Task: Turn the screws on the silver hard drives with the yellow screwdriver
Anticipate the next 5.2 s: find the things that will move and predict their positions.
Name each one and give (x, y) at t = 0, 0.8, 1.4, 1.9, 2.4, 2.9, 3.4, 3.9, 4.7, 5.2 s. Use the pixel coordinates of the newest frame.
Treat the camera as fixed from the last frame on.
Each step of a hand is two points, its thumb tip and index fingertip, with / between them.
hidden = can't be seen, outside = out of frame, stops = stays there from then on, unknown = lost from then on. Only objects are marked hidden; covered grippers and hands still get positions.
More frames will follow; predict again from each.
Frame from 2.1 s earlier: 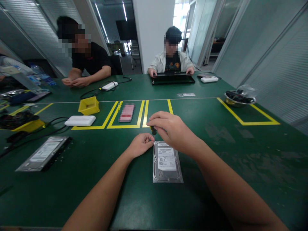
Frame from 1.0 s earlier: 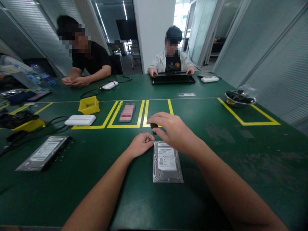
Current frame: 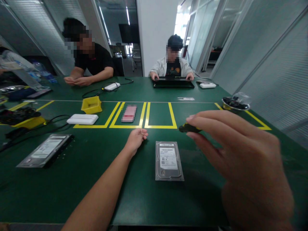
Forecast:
yellow and black screwdriver: (188, 128) (200, 136) (203, 140) (204, 141) (206, 143) stops
left hand: (143, 136)/(146, 132) (151, 132)/(149, 132) (148, 132)/(150, 134) (150, 133)/(149, 136) (150, 132)/(148, 137) (151, 134)/(151, 134) (151, 134)/(151, 134) (152, 133)/(152, 134) (170, 138)/(171, 139) (173, 139)/(174, 142)
right hand: (195, 133)/(186, 124) (203, 140)/(205, 140) (205, 146)/(205, 140) (205, 145)/(206, 138) (186, 188)/(174, 157) (184, 188)/(172, 160) unknown

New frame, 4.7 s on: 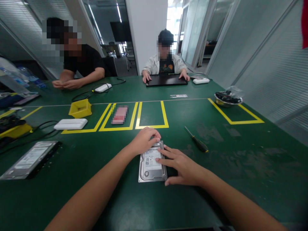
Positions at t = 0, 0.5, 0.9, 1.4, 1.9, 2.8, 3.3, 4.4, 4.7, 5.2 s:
yellow and black screwdriver: (197, 141) (197, 141) (197, 141) (197, 141) (197, 141) (196, 136) (198, 119) (169, 123) stops
left hand: (158, 138)/(159, 140) (162, 140)/(164, 142) (161, 140)/(164, 142) (162, 143)/(163, 140) (158, 146)/(158, 145) (157, 144)/(157, 146) (157, 145)/(156, 147) (158, 145)/(159, 144) stops
right hand: (167, 189)/(156, 160) (167, 188)/(157, 160) (167, 188)/(157, 160) (167, 188)/(157, 160) (168, 185)/(159, 158) (198, 139)/(200, 139) (205, 116)/(206, 109) (170, 116)/(170, 114) stops

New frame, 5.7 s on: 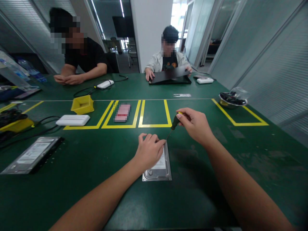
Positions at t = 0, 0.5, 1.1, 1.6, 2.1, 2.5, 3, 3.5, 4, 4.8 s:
yellow and black screwdriver: (175, 123) (174, 123) (173, 124) (172, 125) (170, 125) stops
right hand: (178, 115)/(175, 114) (176, 116)/(172, 113) (176, 117)/(171, 113) (174, 119)/(168, 115) (169, 122)/(165, 117) (174, 123)/(166, 118) (170, 122)/(165, 119) (174, 122)/(171, 119) (175, 121)/(169, 117) (173, 123)/(169, 122)

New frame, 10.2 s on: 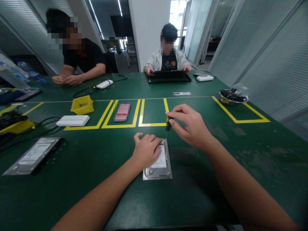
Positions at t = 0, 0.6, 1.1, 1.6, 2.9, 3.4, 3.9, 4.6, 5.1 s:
left hand: (159, 145)/(163, 142) (159, 145)/(163, 142) (159, 145)/(163, 142) (161, 143)/(162, 141) (164, 143)/(165, 133) stops
right hand: (172, 120)/(165, 116) (173, 119)/(168, 118) (170, 121)/(168, 119) (171, 121)/(170, 120) (171, 123)/(168, 124) (174, 122)/(166, 123) (173, 124)/(164, 120) (172, 124)/(166, 122) (171, 124)/(167, 123)

